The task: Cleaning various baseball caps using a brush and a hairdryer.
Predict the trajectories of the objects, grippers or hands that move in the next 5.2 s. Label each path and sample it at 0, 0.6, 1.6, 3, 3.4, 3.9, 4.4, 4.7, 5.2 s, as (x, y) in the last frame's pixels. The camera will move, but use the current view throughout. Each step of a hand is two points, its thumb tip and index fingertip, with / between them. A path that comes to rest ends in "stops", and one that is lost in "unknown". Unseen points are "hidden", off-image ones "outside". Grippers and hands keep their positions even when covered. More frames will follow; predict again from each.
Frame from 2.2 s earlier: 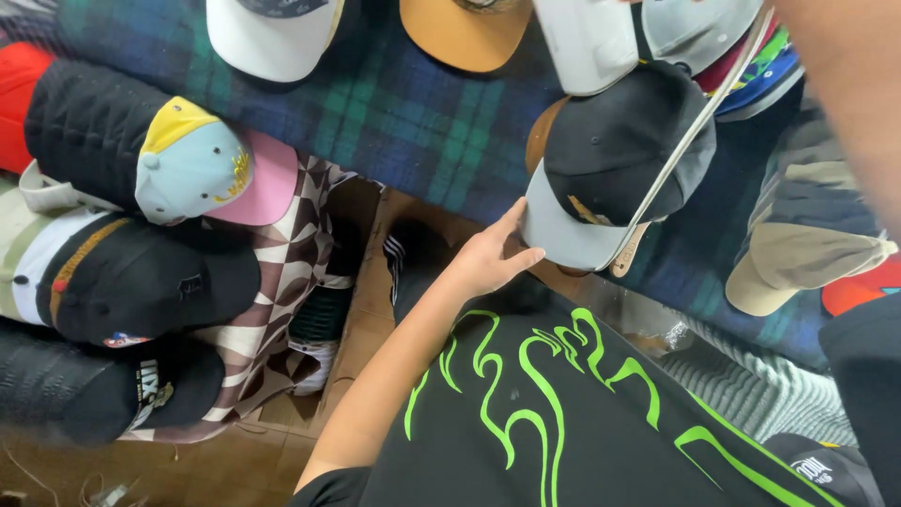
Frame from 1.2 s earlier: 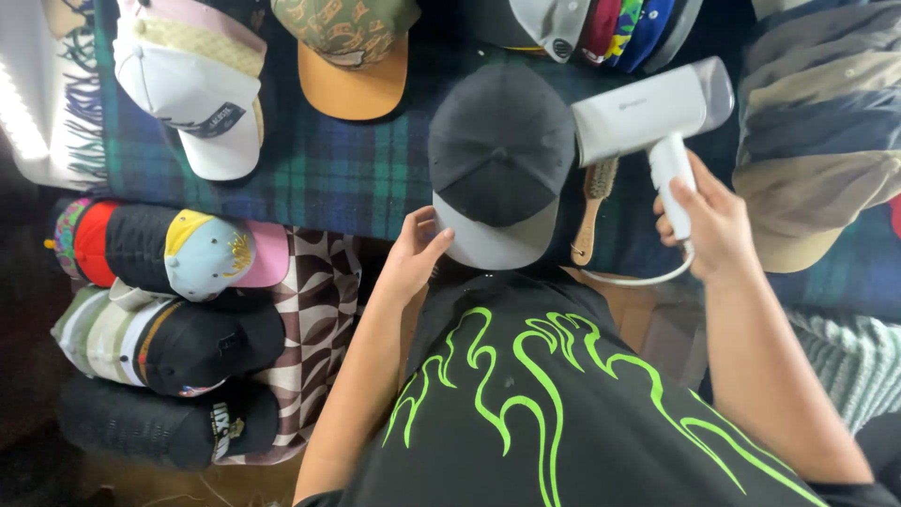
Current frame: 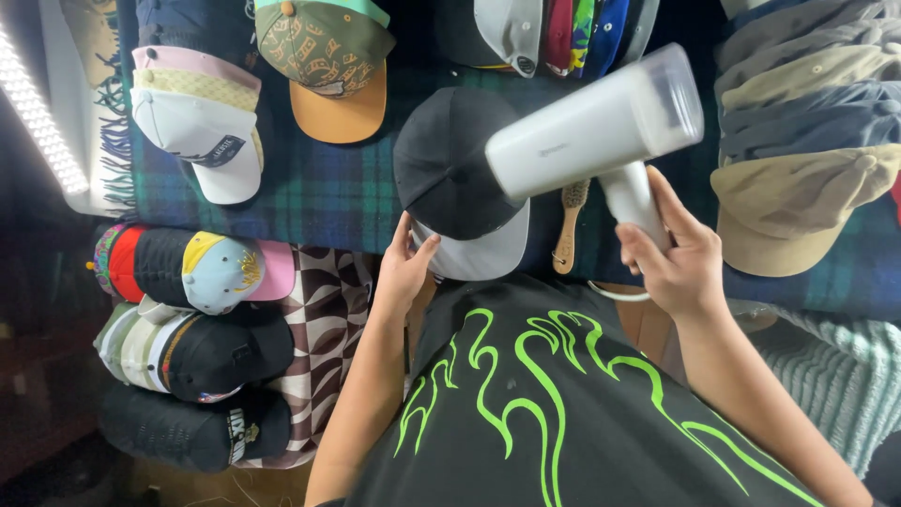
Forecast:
black cap with grey brim: (458, 180) (463, 179) (481, 193) (453, 189) (435, 190) (430, 180) (443, 187) stops
white hairdryer-style steamer: (598, 134) (558, 49) (615, 170) (495, 300) (507, 279) (468, 279) (398, 269) (377, 249) (429, 285)
left hand: (435, 236)/(404, 212) (434, 250)/(401, 221) (478, 173)/(491, 134) (440, 152)/(462, 138) (401, 156)/(424, 144) stops
right hand: (620, 226)/(645, 172) (617, 112)/(627, 58) (574, 248)/(585, 234) (432, 327)/(461, 325) (449, 327)/(498, 320) (414, 325)/(443, 312) (400, 320)/(416, 291) (396, 297)/(407, 268) (457, 329)/(461, 300)

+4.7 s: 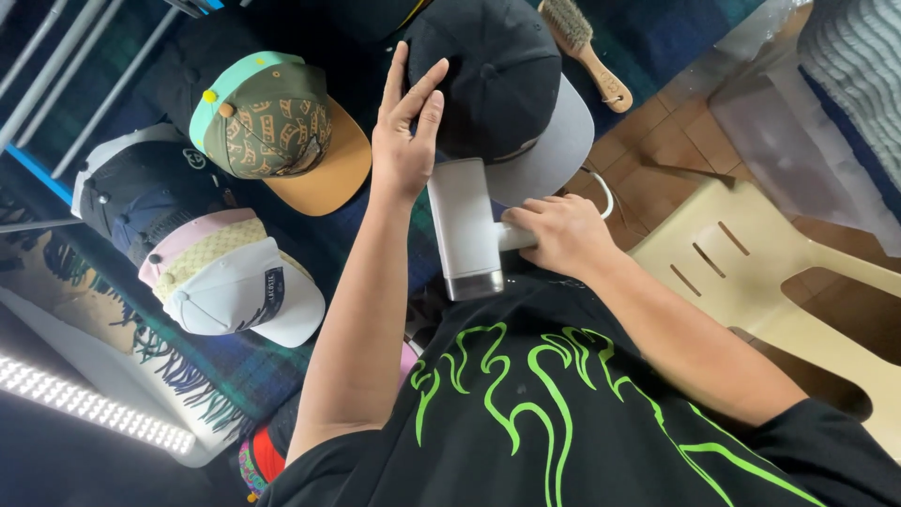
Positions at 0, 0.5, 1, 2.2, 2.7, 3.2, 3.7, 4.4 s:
black cap with grey brim: (496, 87) (493, 79) (501, 63) (487, 98) (492, 100) stops
white hairdryer-style steamer: (469, 230) (542, 208) (635, 110) (647, 21) (603, 94) (529, 208) (427, 247) (536, 213)
left hand: (436, 96)/(443, 65) (435, 91)/(442, 61) (435, 84)/(439, 66) (465, 181)/(502, 180) (458, 179)/(506, 169) (467, 173)/(511, 157) (451, 197)/(506, 179) (436, 207)/(500, 205)
right hand: (523, 251)/(508, 218) (598, 224)/(577, 198) (678, 98)/(639, 99) (636, 117)/(638, 109) (620, 157)/(628, 157) (568, 255)/(599, 276) (512, 264)/(517, 232) (594, 240)/(610, 242)

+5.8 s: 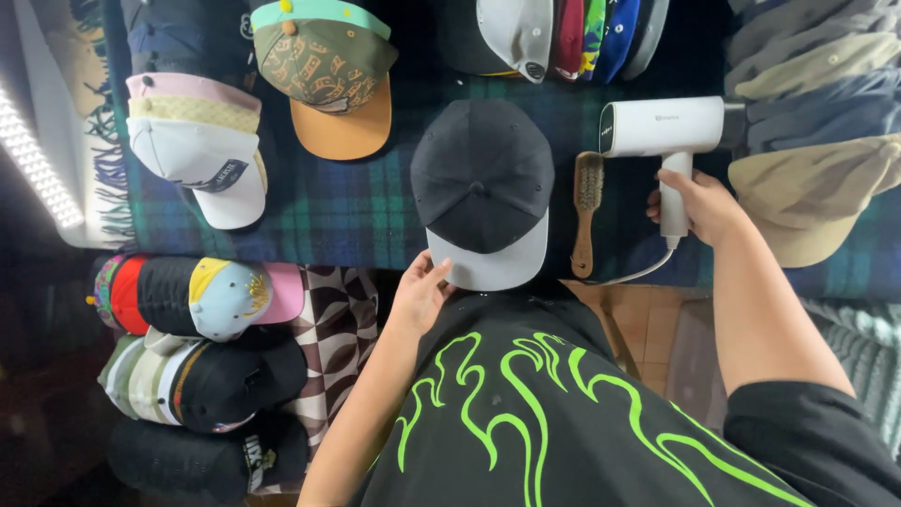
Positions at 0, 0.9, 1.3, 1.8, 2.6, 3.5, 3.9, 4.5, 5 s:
black cap with grey brim: (481, 192) (483, 188) (459, 173) (404, 243) (315, 161) (347, 111) (341, 113) (333, 110) (325, 101)
light grey cap with black brim: (504, 35) (504, 35) (504, 35) (504, 35) (504, 35) (504, 35) (504, 35) (504, 35) (493, 1)
left hand: (449, 261)/(445, 249) (455, 261)/(445, 245) (386, 247)/(377, 224) (364, 234)/(361, 211) (273, 197)/(283, 186) (305, 138)/(320, 163) (323, 159)/(313, 173) (368, 121)/(298, 126) (382, 196)/(354, 175)
right hand: (660, 174)/(664, 174) (548, 254)/(545, 229) (645, 152)/(646, 91) (439, 265)/(400, 231) (367, 136)/(357, 108) (476, 289)/(476, 268) (517, 304)/(516, 290) (554, 45)/(559, 11) outside

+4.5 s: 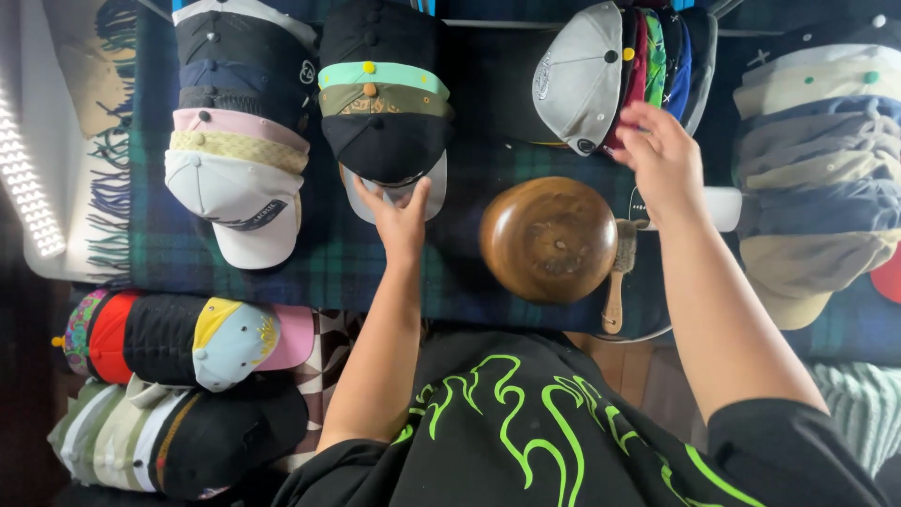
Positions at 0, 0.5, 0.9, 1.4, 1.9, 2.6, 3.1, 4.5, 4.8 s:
light grey cap with black brim: (566, 79) (555, 84) (549, 81) (576, 195) (510, 266) (540, 228) (571, 253) (527, 248) (528, 245)
left hand: (430, 177)/(353, 175) (446, 252)/(408, 228) (454, 252)/(443, 223) (452, 243)/(443, 210) (442, 241)/(442, 228) (466, 214)/(463, 206) (488, 215)/(500, 208) (469, 303)/(458, 315) (482, 306)/(474, 296)
right hand: (628, 134)/(634, 107) (597, 86)/(604, 77) (577, 63)/(577, 60) (651, 214)/(640, 181) (594, 280)/(573, 271) (653, 273)/(645, 266) (648, 266)/(622, 278) (580, 174)/(569, 171) (617, 150)/(596, 146)

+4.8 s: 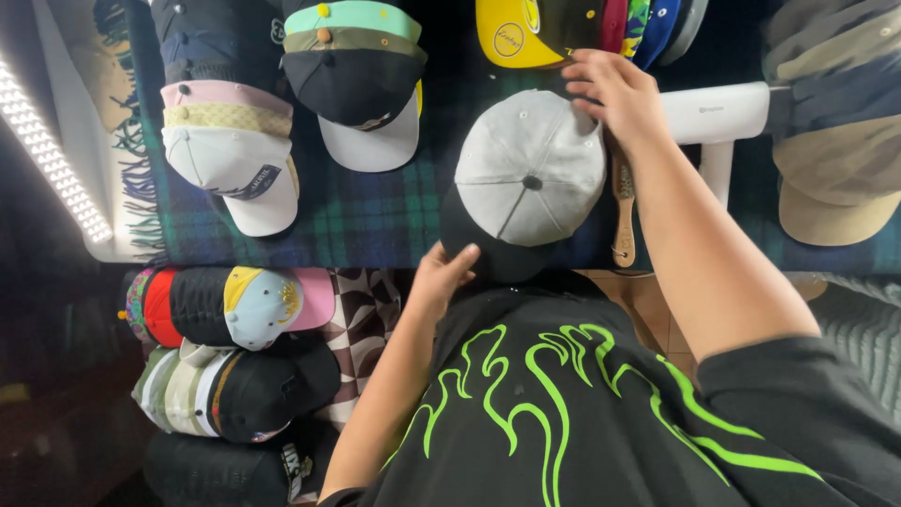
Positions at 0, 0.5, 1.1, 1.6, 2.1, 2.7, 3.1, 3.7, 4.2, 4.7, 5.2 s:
light grey cap with black brim: (524, 183) (530, 182) (535, 183) (530, 185) (522, 186) (537, 187) (532, 184) (534, 191) stops
wooden brush: (624, 211) (624, 211) (624, 211) (624, 211) (624, 211) (624, 211) (624, 211) (643, 209) (616, 269) (668, 225) (511, 307)
left hand: (475, 250)/(470, 242) (507, 261)/(501, 264) (504, 136)/(504, 109) (537, 139)/(547, 109) (451, 150)/(471, 129) (482, 237)/(480, 236) (475, 239)/(474, 234) (489, 261)/(487, 259) (484, 257)/(490, 260) (483, 258)/(490, 260) (459, 252)/(479, 255)
right hand: (593, 55)/(575, 56) (587, 94)/(554, 96) (596, 154)/(591, 118) (551, 131)/(546, 99) (599, 136)/(577, 118) (559, 245)/(588, 215) (605, 226)/(620, 202) (643, 246)/(650, 219) (628, 273)/(629, 260) (693, 241)/(694, 231) (527, 306)/(523, 291)

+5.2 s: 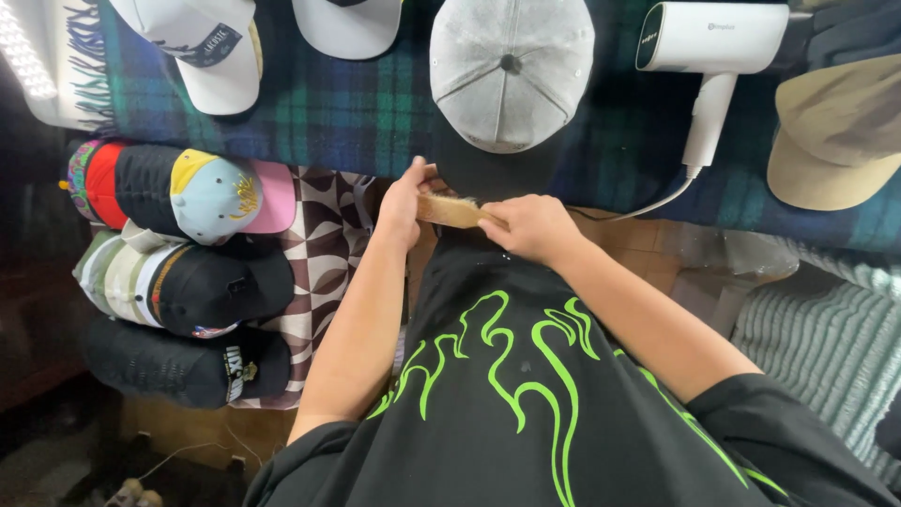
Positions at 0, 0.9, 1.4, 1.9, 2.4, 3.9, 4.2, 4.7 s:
light grey cap with black brim: (508, 85) (517, 88) (505, 83) (505, 83) (505, 83) (494, 94) stops
wooden brush: (462, 213) (303, 140) (529, 206) (354, 138) (569, 176) (406, 250) (482, 209) (516, 216)
left hand: (421, 157)/(443, 165) (397, 141)/(455, 153) (369, 116)/(439, 128) (371, 138)/(435, 146) (359, 134)/(428, 135) (441, 135)/(441, 151) stops
right hand: (484, 224)/(484, 211) (380, 171)/(389, 171) (603, 250)/(605, 225) (437, 176)/(446, 169) (607, 229)/(624, 199) (427, 301)/(428, 275) (492, 240)/(492, 240) (518, 248)/(511, 253)

